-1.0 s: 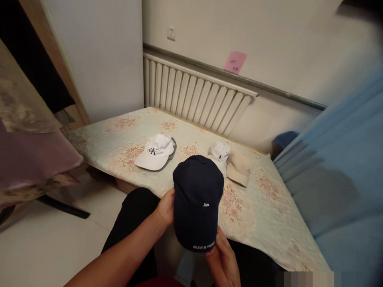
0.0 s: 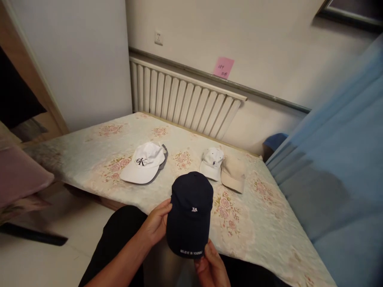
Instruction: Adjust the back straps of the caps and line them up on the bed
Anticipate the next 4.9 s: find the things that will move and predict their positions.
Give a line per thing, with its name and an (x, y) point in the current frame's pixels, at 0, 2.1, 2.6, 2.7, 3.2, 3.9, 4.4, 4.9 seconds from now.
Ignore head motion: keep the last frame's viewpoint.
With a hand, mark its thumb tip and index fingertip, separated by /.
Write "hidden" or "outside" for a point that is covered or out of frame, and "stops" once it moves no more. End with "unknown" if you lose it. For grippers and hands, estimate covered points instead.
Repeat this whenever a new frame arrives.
navy baseball cap: (191, 212) (188, 153) stops
left hand: (176, 206)/(179, 197) (177, 174)/(177, 176) (178, 174)/(177, 176) (178, 174)/(177, 176) (181, 183)/(180, 183) (173, 202)/(180, 198) (135, 184)/(135, 185) (130, 176)/(130, 176)
right hand: (206, 243)/(203, 233) (194, 164)/(193, 165) (192, 172)/(195, 172) (192, 173)/(193, 171) (198, 192)/(195, 184) (207, 211)/(206, 202) (207, 213)/(208, 204) (208, 213)/(208, 205)

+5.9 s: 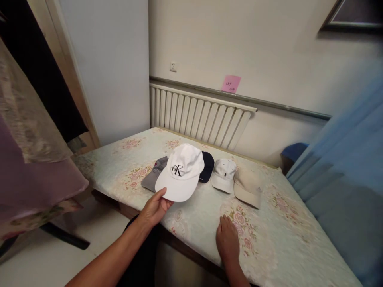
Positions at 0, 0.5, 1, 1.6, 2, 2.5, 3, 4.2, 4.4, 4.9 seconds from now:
white CK logo baseball cap: (181, 171) (205, 197) (221, 226) (230, 224) (216, 235) (214, 234) (210, 229) (211, 211) (212, 210) (213, 208)
left hand: (167, 189)/(168, 181) (190, 214)/(193, 206) (197, 230)/(204, 235) (210, 246)/(218, 237) (196, 235)/(198, 228) (194, 232)/(195, 226) (192, 224)/(193, 218) (197, 216)/(197, 216) (198, 215)/(199, 215) (202, 212)/(200, 204)
right hand: (221, 227)/(221, 218) (223, 229)/(219, 224) (235, 228)/(225, 219) (238, 223)/(229, 214) (209, 235)/(202, 226) (212, 241)/(206, 231) (216, 229)/(211, 218) (202, 242)/(199, 230) (215, 239)/(211, 227) (207, 239)/(205, 227)

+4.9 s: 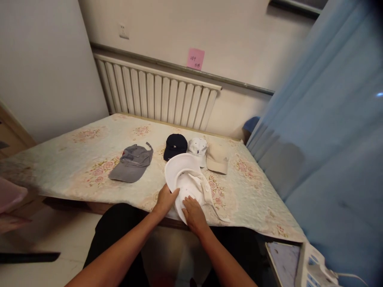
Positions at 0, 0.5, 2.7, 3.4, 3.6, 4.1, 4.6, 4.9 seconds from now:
white CK logo baseball cap: (187, 183) (192, 186) (190, 183) (190, 185) (193, 183) (195, 185) stops
left hand: (177, 188)/(175, 182) (174, 196)/(177, 185) (186, 200)/(190, 187) (189, 201)/(190, 188) (193, 198)/(191, 185) (189, 205)/(190, 193) (161, 216)/(165, 209) (160, 225)/(162, 220)
right hand: (184, 209)/(182, 201) (182, 209)/(181, 199) (193, 196)/(194, 199) (203, 192)/(204, 194) (206, 191)/(208, 194) unknown

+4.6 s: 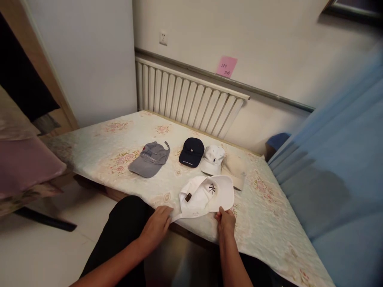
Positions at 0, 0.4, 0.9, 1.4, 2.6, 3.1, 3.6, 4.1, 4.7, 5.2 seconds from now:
white CK logo baseball cap: (205, 196) (206, 195) (208, 189) (207, 190) (207, 189) (203, 189) (199, 185) stops
left hand: (170, 218)/(174, 212) (166, 227)/(169, 222) (170, 223)/(171, 221) (168, 208)/(169, 202) (196, 182)/(196, 182) (195, 186)/(193, 189) (192, 188)/(193, 190) stops

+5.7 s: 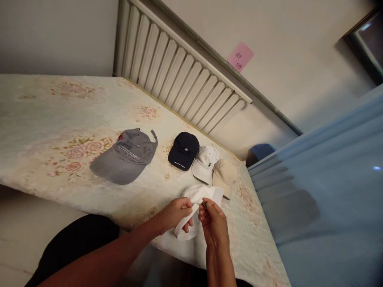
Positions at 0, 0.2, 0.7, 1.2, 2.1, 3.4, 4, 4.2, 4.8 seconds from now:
right hand: (207, 201)/(204, 200) (206, 202)/(204, 198) (204, 203)/(202, 200) (202, 204)/(201, 201) (201, 207)/(201, 202) (199, 207)/(199, 203) (199, 206)/(198, 203) stops

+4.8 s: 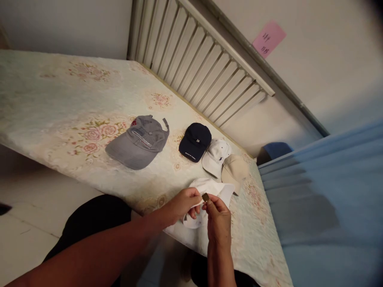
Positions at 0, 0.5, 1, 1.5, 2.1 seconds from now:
left hand: (203, 199)/(200, 203) (199, 199)/(199, 200) (197, 204)/(200, 198) (197, 200)/(199, 195) (194, 204)/(196, 198)

